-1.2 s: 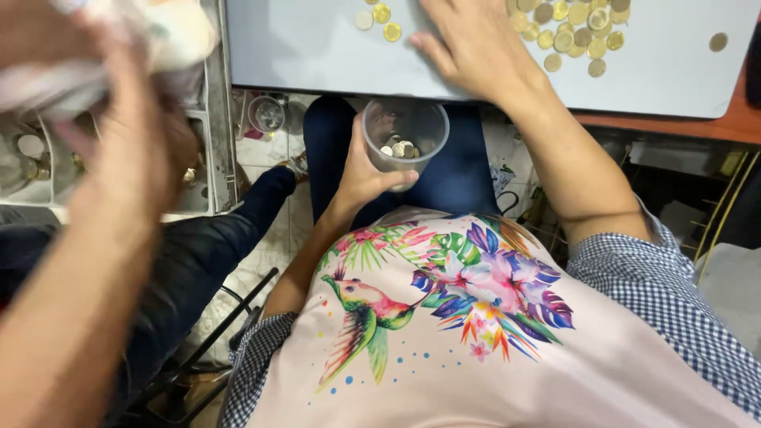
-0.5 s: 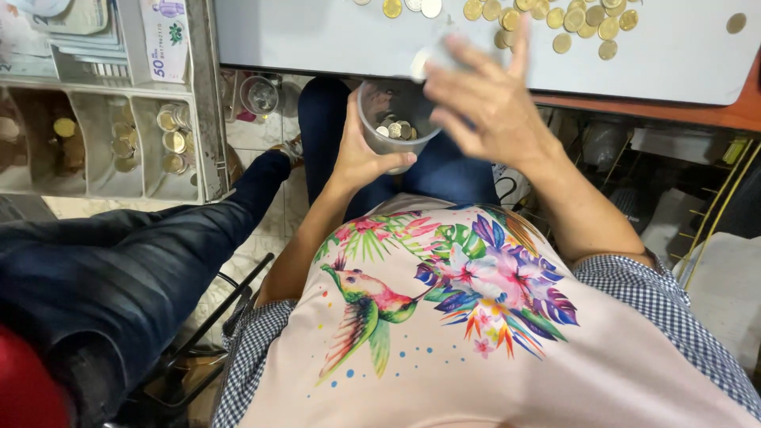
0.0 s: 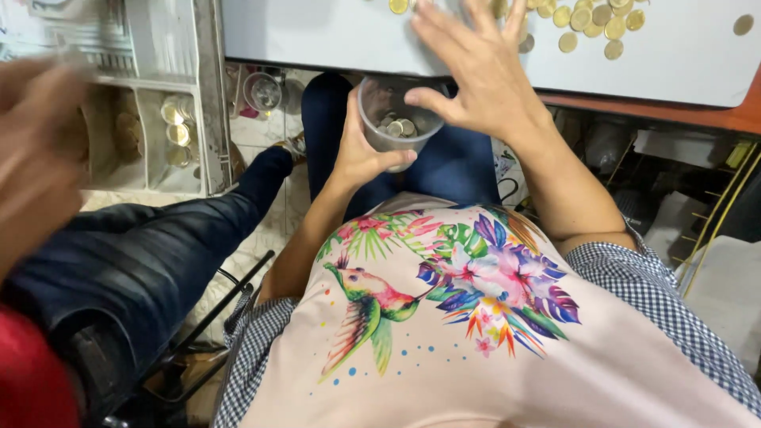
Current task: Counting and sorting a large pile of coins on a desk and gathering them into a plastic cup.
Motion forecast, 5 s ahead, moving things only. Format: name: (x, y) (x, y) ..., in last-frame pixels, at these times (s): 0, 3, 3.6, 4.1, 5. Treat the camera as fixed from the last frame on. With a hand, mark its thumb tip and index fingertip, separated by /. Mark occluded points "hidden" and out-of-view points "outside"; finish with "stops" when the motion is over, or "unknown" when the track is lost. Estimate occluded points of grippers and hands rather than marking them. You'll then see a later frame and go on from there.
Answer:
right hand: (405, 104)/(410, 38) (398, 46)/outside (425, 27)/outside unknown

